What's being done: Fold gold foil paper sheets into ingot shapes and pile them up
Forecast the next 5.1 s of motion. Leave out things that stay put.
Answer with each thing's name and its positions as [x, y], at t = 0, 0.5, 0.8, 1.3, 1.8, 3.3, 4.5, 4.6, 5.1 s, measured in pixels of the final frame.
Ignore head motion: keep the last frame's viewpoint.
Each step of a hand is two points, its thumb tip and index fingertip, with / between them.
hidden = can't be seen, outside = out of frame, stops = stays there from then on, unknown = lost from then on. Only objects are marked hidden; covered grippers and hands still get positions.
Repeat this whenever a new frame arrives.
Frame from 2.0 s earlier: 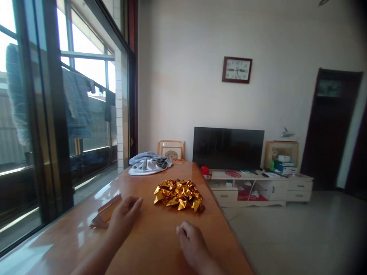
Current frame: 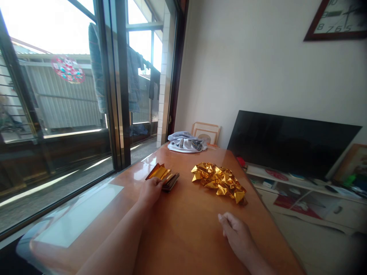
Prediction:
gold foil paper sheet with white back: hidden [165, 174] [166, 173] [167, 172] [192, 184] [213, 214] stops
left hand: [163, 182]/[163, 186] [162, 182]/[164, 184] [161, 180]/[162, 181] [161, 179]/[162, 178] [182, 184]/[182, 186] [206, 228]/[206, 235] [199, 222]/[203, 222] [199, 222]/[203, 221] [203, 223]/[209, 230]
right hand: [220, 216]/[226, 231] [220, 216]/[225, 230] [220, 216]/[225, 230] [220, 216]/[225, 231] [223, 212]/[222, 212] [223, 241]/[222, 237] [222, 226]/[225, 231] stops

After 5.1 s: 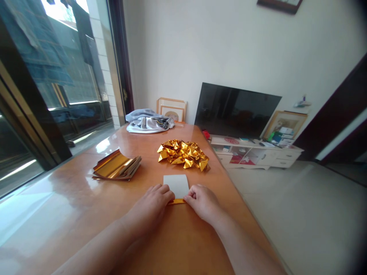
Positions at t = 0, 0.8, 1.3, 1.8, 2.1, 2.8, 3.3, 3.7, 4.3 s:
gold foil paper sheet with white back: [177, 189] [176, 188] [175, 188] [176, 189] [176, 189] [175, 191] [175, 190] [181, 179] [162, 170]
left hand: [166, 203]/[174, 207] [177, 222]/[184, 212] [178, 224]/[183, 213] [180, 225]/[186, 210] [183, 227]/[185, 211] [159, 215]/[155, 222] [164, 207]/[160, 216] [170, 188]/[162, 194] [163, 187]/[165, 187]
right hand: [186, 197]/[190, 200] [188, 196]/[194, 198] [191, 207]/[183, 203] [199, 211]/[192, 207] [198, 213]/[193, 211] [195, 212]/[193, 214] [190, 200]/[189, 199] [187, 190]/[188, 194] [185, 194]/[183, 192]

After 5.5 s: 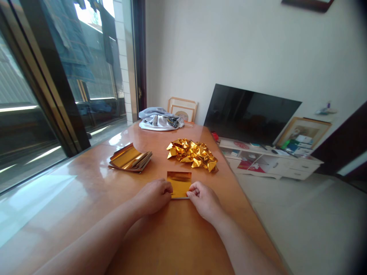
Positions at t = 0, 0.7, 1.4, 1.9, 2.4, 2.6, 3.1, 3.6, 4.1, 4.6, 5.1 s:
right hand: [190, 193]/[190, 194] [191, 197]/[190, 195] [192, 196]/[190, 195] [193, 198]/[191, 195] [175, 218]/[182, 195] [176, 221]/[186, 196] [178, 221]/[189, 197] [179, 221]/[188, 199] [182, 213]/[186, 199] [188, 204]/[187, 196] [188, 196]/[185, 200]

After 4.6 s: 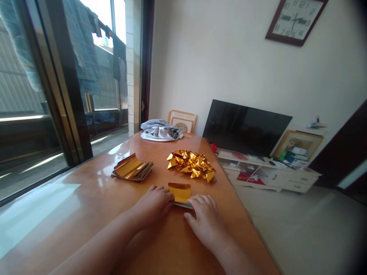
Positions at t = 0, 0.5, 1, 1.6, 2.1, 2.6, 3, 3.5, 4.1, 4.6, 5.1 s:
gold foil paper sheet with white back: [180, 195] [185, 196] [184, 198] [183, 198] [184, 192] [183, 193] [187, 188] [191, 199] [183, 199] [181, 201] [181, 201]
left hand: [171, 203]/[173, 206] [178, 206]/[181, 206] [177, 201]/[177, 206] [174, 200]/[174, 204] [175, 197]/[172, 202] [181, 196]/[180, 199] [172, 194]/[172, 193] [178, 207]/[179, 210] [177, 214]/[180, 216] [167, 207]/[170, 211] [167, 206]/[168, 206]
right hand: [188, 214]/[187, 206] [188, 206]/[186, 209] [196, 203]/[193, 206] [190, 205]/[188, 208] [195, 200]/[193, 205] [181, 208]/[182, 210] [190, 195]/[188, 192] [206, 186]/[203, 184] [191, 217]/[189, 218] [190, 210]/[191, 217] [191, 209]/[192, 213]

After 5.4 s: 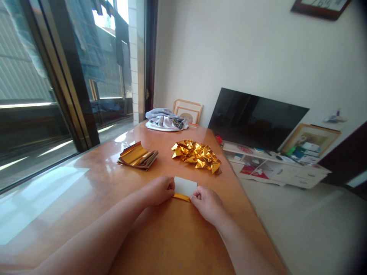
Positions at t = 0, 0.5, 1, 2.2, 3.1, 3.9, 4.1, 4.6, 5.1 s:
left hand: [172, 193]/[172, 193] [171, 192]/[172, 193] [173, 191]/[175, 192] [181, 203]/[183, 207] [169, 199]/[168, 206] [171, 198]/[176, 197] [173, 196]/[175, 199] [178, 191]/[176, 195] [186, 191]/[183, 196]
right hand: [194, 198]/[195, 201] [193, 197]/[195, 200] [193, 197]/[195, 201] [198, 201]/[191, 197] [196, 216]/[193, 200] [195, 205]/[194, 206] [195, 202]/[194, 203] [195, 194]/[197, 200] [191, 195]/[190, 195]

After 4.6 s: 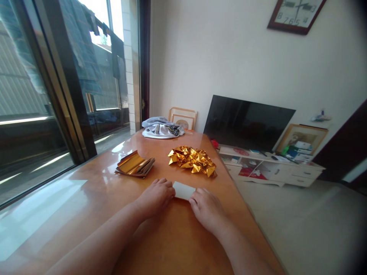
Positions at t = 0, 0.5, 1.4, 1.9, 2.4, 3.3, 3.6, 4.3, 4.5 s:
gold foil paper sheet with white back: [183, 191] [185, 192] [185, 192] [186, 189] [182, 200] [176, 214] [175, 210] [178, 203] [181, 200]
left hand: [175, 197]/[173, 201] [182, 196]/[180, 200] [178, 190]/[175, 197] [184, 191]/[180, 197] [181, 191]/[178, 193] [178, 200]/[182, 201] [175, 198]/[179, 198] [175, 197]/[176, 204] [179, 195]/[172, 208]
right hand: [192, 198]/[193, 204] [187, 199]/[187, 200] [193, 198]/[193, 203] [194, 196]/[194, 202] [195, 194]/[189, 191] [192, 219]/[183, 217] [186, 217]/[184, 217] [186, 212]/[185, 213] [185, 207]/[189, 211]

